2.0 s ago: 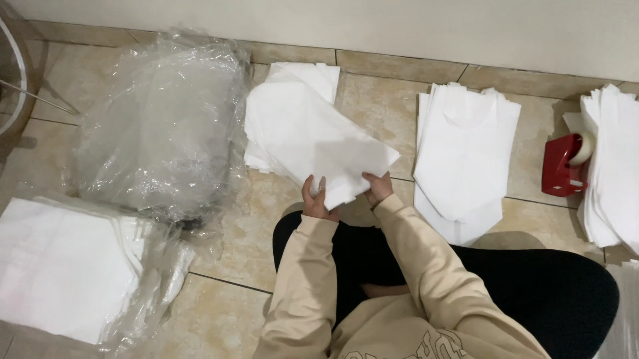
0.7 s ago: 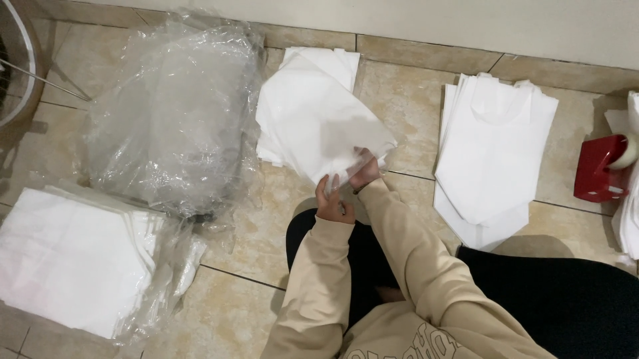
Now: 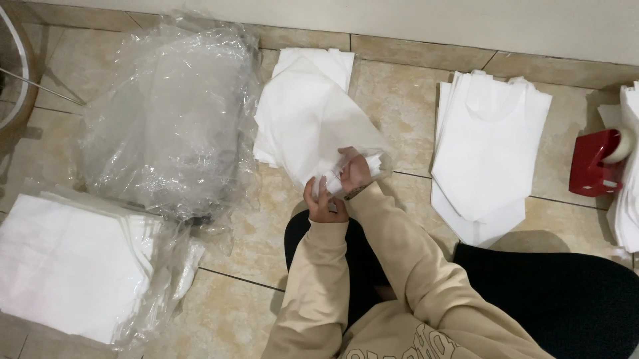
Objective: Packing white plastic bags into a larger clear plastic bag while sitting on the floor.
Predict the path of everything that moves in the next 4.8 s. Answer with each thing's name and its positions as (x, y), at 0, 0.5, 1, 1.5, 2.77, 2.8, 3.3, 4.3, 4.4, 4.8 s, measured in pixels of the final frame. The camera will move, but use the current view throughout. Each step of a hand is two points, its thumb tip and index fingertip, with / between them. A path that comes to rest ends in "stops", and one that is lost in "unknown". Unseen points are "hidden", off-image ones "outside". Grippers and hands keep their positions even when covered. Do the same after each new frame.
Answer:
clear plastic packing bag: (319, 130) (322, 132) (318, 129) (318, 132) (324, 123) (324, 122) (324, 119) (333, 119) (331, 120) (327, 118)
bunch of white bags: (319, 130) (322, 131) (318, 129) (318, 132) (323, 121) (323, 121) (322, 118) (333, 117) (330, 117) (326, 116)
left hand: (328, 197)/(324, 178) (331, 197)/(335, 196) (324, 196)/(327, 176) (321, 198)/(332, 188) (341, 191)/(339, 175) (341, 191)/(338, 176) (335, 189)/(329, 164) stops
right hand: (338, 146)/(338, 153) (336, 155)/(343, 160) (333, 151)/(328, 164) (341, 160)/(340, 167) (345, 157)/(361, 153) (348, 162)/(363, 156) (481, 176)/(498, 172) (527, 186)/(540, 184) (528, 183)/(538, 178) (523, 178)/(547, 168)

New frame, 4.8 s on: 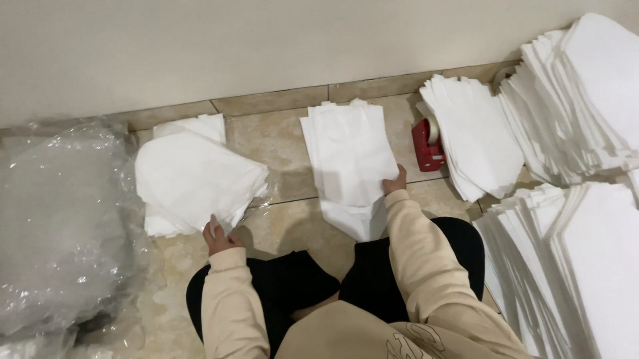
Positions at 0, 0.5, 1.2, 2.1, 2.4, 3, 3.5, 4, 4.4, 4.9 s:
clear plastic packing bag: (202, 179) (197, 182) (196, 184) (194, 185) (192, 188) (195, 185) (198, 184) (204, 189) (198, 191) (193, 192)
bunch of white bags: (200, 178) (195, 181) (193, 183) (191, 183) (188, 185) (188, 181) (189, 179) (186, 178) (172, 179) hidden
bunch of white bags: (353, 156) (355, 156) (340, 246) (296, 246) (291, 239) (300, 223) (298, 223) (287, 213) (271, 213) (236, 202)
left hand: (230, 236)/(217, 220) (230, 236)/(219, 219) (230, 233)/(222, 215) (213, 232)/(205, 225) (211, 233)/(203, 226) (213, 229)/(204, 222) (217, 241)/(215, 228) (224, 237)/(216, 229) (218, 239)/(221, 230) (216, 245)/(216, 233)
right hand: (385, 176)/(399, 163) (390, 183)/(402, 161) (395, 260)/(394, 228) (348, 247)/(344, 217) (337, 228)/(330, 204) (346, 214)/(342, 192) (346, 215)/(343, 194) (342, 213)/(341, 192) (322, 217)/(324, 195) (284, 202)/(285, 193)

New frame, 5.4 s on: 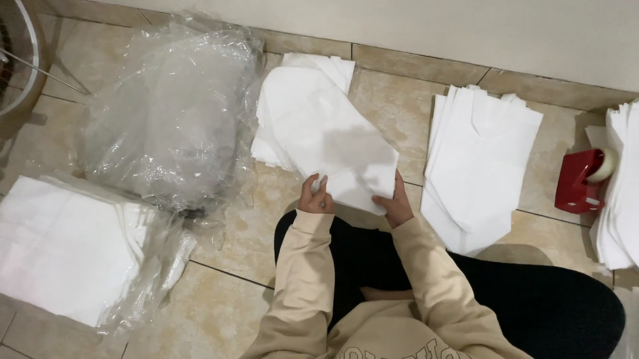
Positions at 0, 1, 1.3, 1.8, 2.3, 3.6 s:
clear plastic packing bag: (319, 130) (313, 118) (312, 118) (311, 116) (312, 117) (317, 121)
bunch of white bags: (337, 146) (317, 119) (315, 117) (313, 115) (312, 115) (316, 119)
left hand: (322, 190)/(327, 178) (322, 187)/(327, 174) (316, 186)/(327, 174) (314, 188)/(318, 175) (317, 187)/(310, 177) (323, 188)/(323, 174)
right hand: (371, 196)/(394, 166) (340, 155)/(360, 157) (339, 157)/(353, 156) (339, 151)/(366, 156) (333, 193)/(334, 183) (335, 201)/(333, 193)

